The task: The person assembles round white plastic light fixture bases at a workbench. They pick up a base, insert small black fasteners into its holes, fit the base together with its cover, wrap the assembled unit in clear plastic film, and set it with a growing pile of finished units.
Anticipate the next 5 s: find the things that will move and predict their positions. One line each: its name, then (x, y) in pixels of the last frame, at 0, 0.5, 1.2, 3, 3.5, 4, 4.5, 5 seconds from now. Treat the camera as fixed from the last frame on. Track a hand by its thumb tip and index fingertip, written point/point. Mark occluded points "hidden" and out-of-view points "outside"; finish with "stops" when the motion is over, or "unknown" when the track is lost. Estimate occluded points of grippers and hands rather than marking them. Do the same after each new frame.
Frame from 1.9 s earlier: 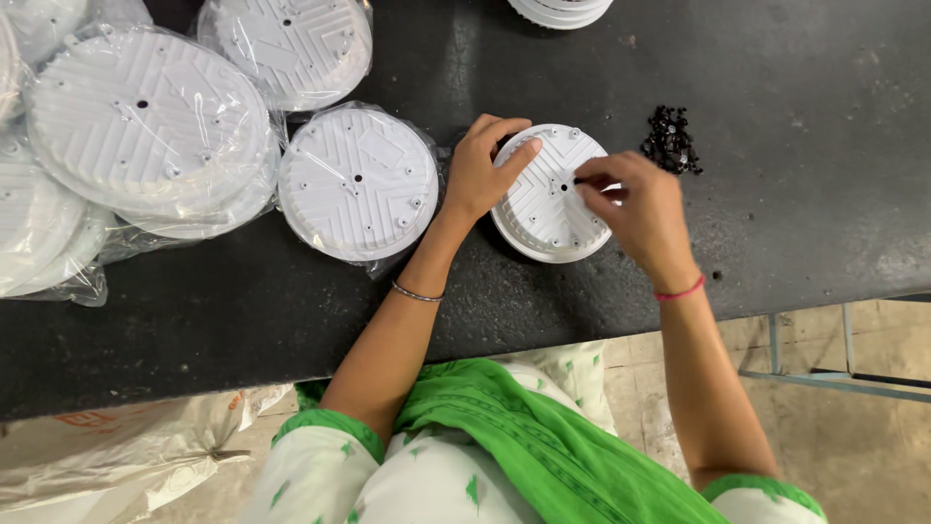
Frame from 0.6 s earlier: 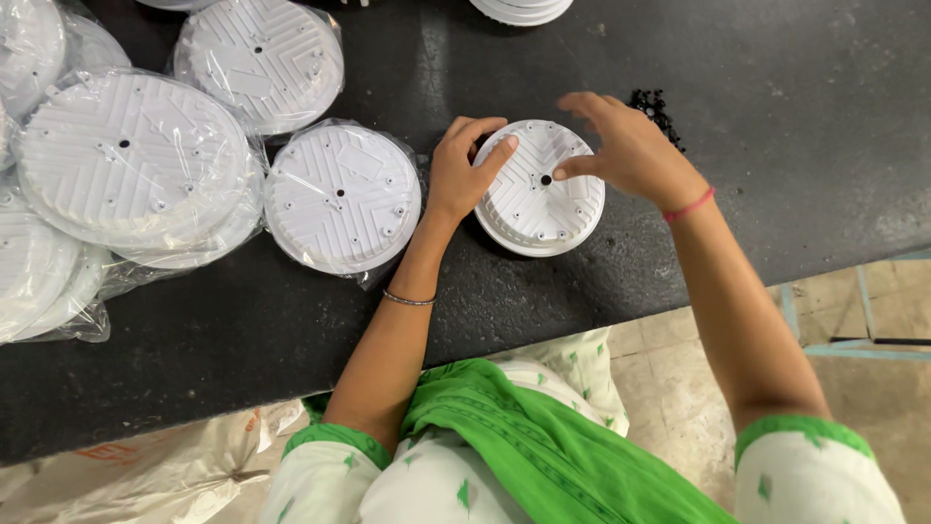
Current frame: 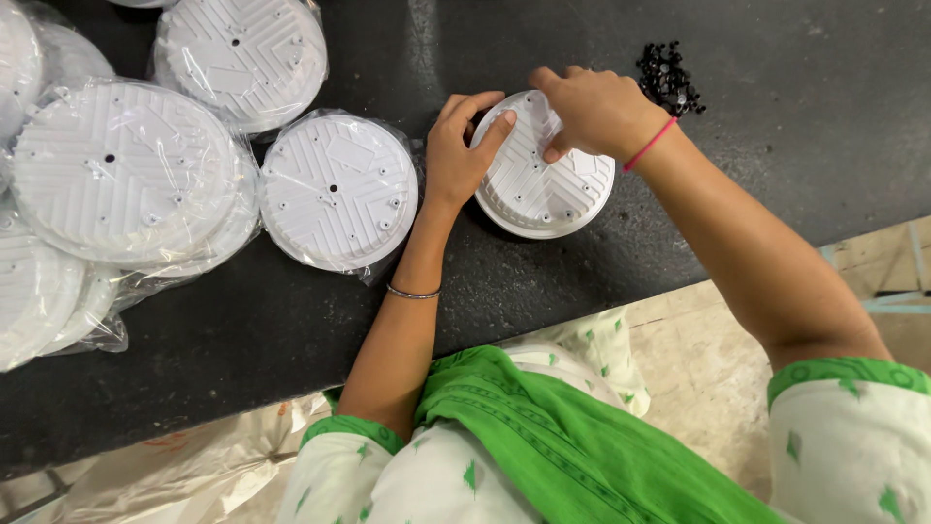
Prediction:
round white plastic base: (547, 164) (539, 168) (519, 190) hidden hidden hidden hidden hidden
round white plastic base: (544, 179) (547, 182) (570, 176) (570, 176) (570, 176) (570, 176) (574, 153) (543, 200)
left hand: (513, 116)/(503, 96) (508, 116)/(500, 98) (464, 209)/(451, 185) unknown
right hand: (550, 164)/(539, 81) (541, 163)/(534, 95) (639, 180)/(648, 152) (634, 188)/(640, 183) (634, 189)/(637, 182) (637, 196)/(642, 189) (587, 201)/(591, 182) (695, 134)/(704, 119)

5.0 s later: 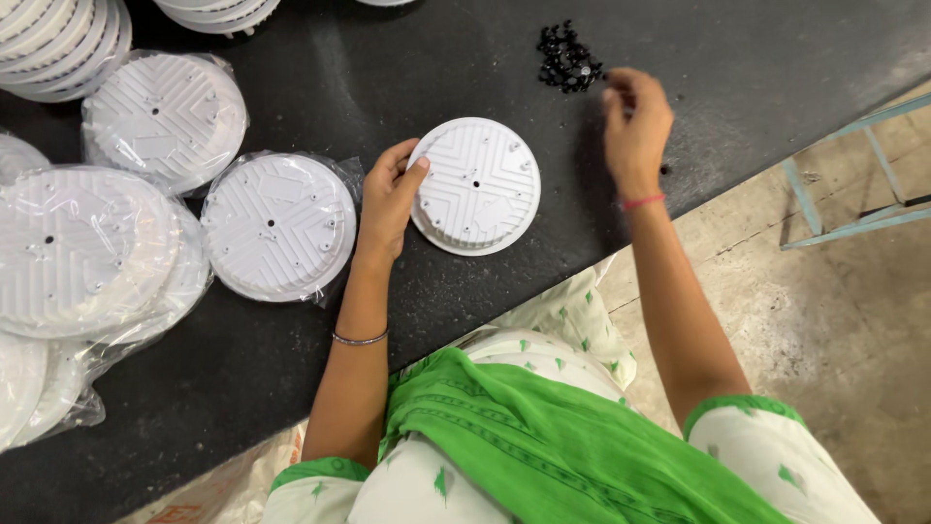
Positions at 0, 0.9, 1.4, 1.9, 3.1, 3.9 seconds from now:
round white plastic base: (474, 186) (467, 188) (480, 182) (491, 174) (488, 176) (476, 189)
small black fastener: hidden (604, 90) (606, 73) (499, 167) (498, 168) hidden
left hand: (424, 160)/(421, 142) (416, 152)/(421, 144) (431, 146)/(432, 138) (448, 137)/(447, 129) (446, 138)/(445, 131) (435, 149)/(434, 140)
right hand: (604, 95)/(608, 79) (612, 91)/(619, 77) (610, 79)/(614, 67) (504, 173)/(499, 158) (503, 174)/(483, 91) (483, 193)/(443, 120)

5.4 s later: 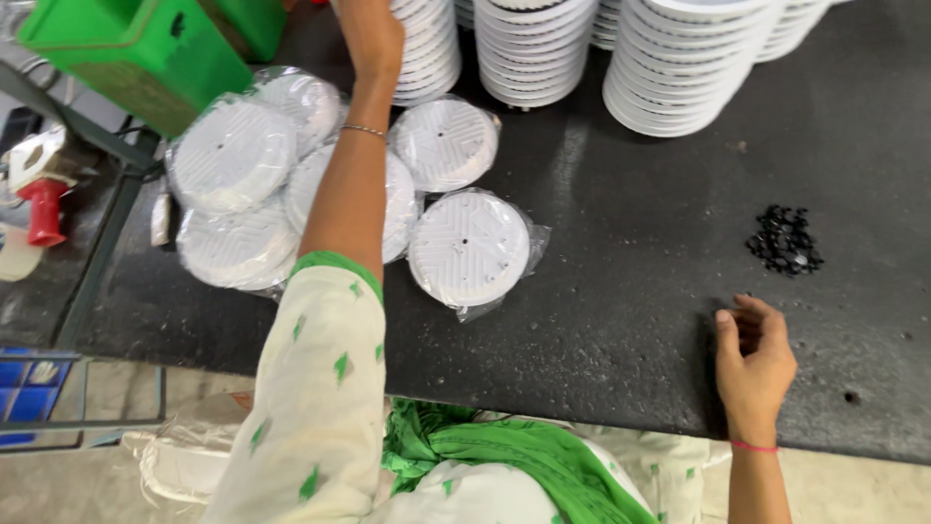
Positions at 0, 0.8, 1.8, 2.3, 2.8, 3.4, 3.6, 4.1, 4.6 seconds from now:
pair of round white bases: (468, 247) (468, 247) (564, 292) (650, 310) (669, 338) (609, 346) (596, 346) (598, 359) (594, 362)
clear plastic bag: (473, 250) (473, 250) (562, 295) (650, 314) (671, 342) (611, 350) (597, 350) (599, 361) (597, 364)
left hand: (393, 8)/(369, 0) (477, 155)/(458, 119) (519, 309)/(520, 281) (641, 326)/(637, 245) (657, 336)/(656, 327) (582, 338)/(585, 311) (580, 357)/(585, 323) (555, 328)/(552, 326) (567, 346)/(564, 316)
right hand: (724, 314)/(742, 301) (734, 320)/(736, 313) (611, 301)/(629, 262) (658, 335)/(686, 267) (682, 345)/(692, 333) (623, 352)/(638, 321) (601, 360)/(609, 320) (650, 357)/(643, 354) (630, 365)/(633, 335)

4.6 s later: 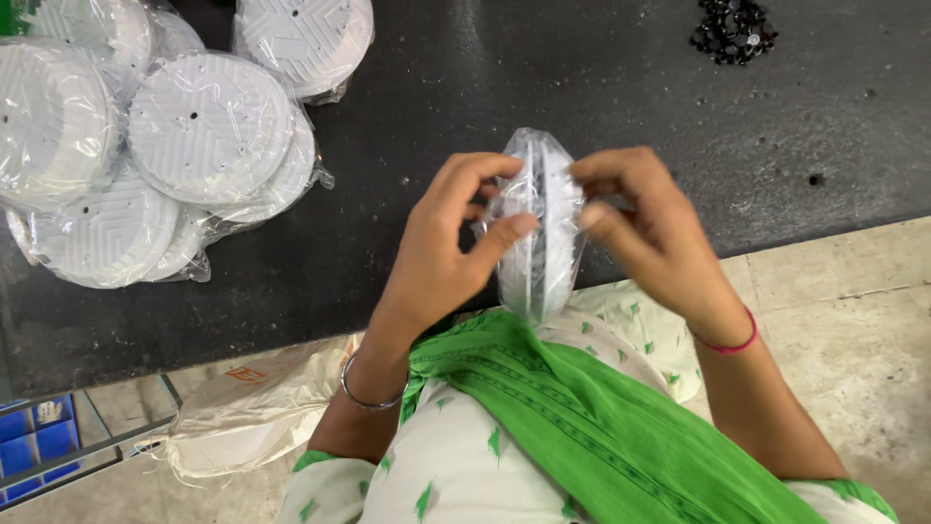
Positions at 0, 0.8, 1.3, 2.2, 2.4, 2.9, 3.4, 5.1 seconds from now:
pair of round white bases: (537, 224) (490, 166) (513, 169) (530, 179) (530, 178) (547, 163) (585, 104) (592, 104)
clear plastic bag: (537, 226) (503, 167) (529, 170) (547, 185) (547, 183) (420, 161) (472, 208) (692, 271)
left hand: (516, 216)/(506, 185) (468, 139)/(458, 148) (585, 164)/(571, 164) (429, 187)/(421, 194) (445, 176)/(436, 185) (327, 173)/(331, 170) (298, 174)/(328, 181) unknown
right hand: (587, 214)/(584, 182) (595, 200)/(595, 191) (569, 234)/(604, 135) (658, 218)/(657, 195) (633, 224)/(628, 201) (626, 162)/(622, 160) (595, 160)/(641, 86) (726, 257)/(727, 237)

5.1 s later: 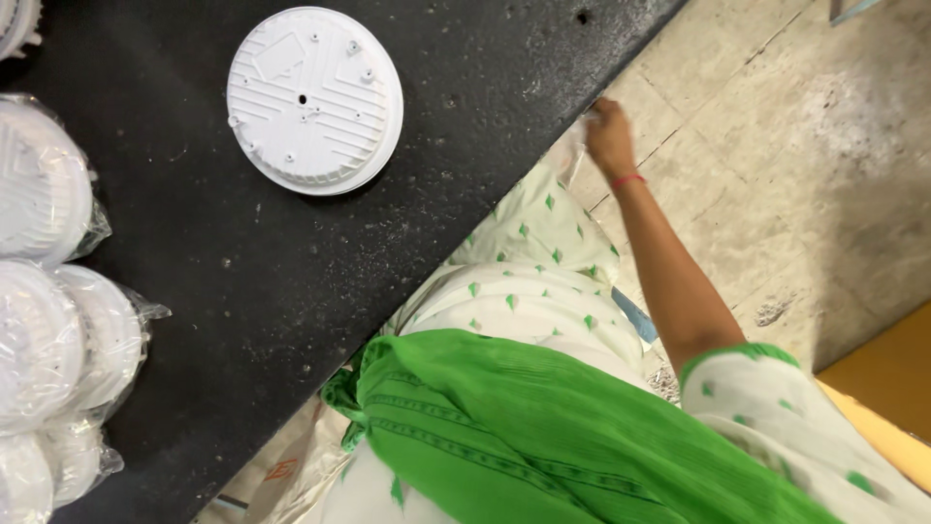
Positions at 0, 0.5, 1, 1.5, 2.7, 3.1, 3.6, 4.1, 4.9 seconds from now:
pair of round white bases: hidden hidden hidden (192, 263) (269, 212) (303, 180) (294, 212) (310, 236) (308, 253)
clear plastic bag: hidden hidden hidden (195, 265) (269, 212) (309, 184) (294, 211) (310, 236) (311, 246)
right hand: (592, 116)/(583, 97) (522, 128)/(526, 116) (514, 117)/(516, 113) (593, 153)/(583, 171) (255, 246)/(186, 148) (287, 157)/(274, 159) (281, 207)/(260, 173) (295, 239)/(276, 234) (309, 227)/(298, 238)

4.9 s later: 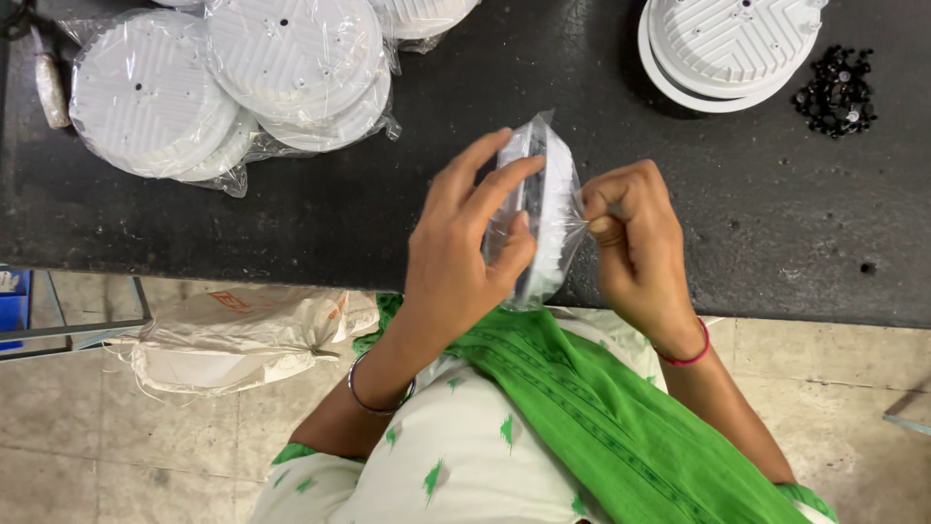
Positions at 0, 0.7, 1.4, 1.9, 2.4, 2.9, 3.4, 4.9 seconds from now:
pair of round white bases: (534, 213) (541, 220) (555, 228) (550, 206) (537, 209) (575, 229) (578, 186) (577, 149)
clear plastic bag: (541, 211) (547, 220) (558, 228) (556, 202) (581, 200) (601, 223) (615, 186) (542, 261)
left hand: (520, 217)/(534, 159) (555, 216)/(545, 195) (576, 143)/(561, 153) (530, 129)/(515, 141) (495, 99)/(482, 113) (620, 164)/(603, 160) (465, 153)/(460, 132) (470, 158)/(476, 185)
right hand: (601, 213)/(596, 215) (568, 225)/(580, 213) (622, 194)/(585, 154) (627, 195)/(586, 173) (760, 246)/(703, 245) (604, 244)/(599, 185) (606, 219)/(643, 163) (598, 282)/(610, 189)

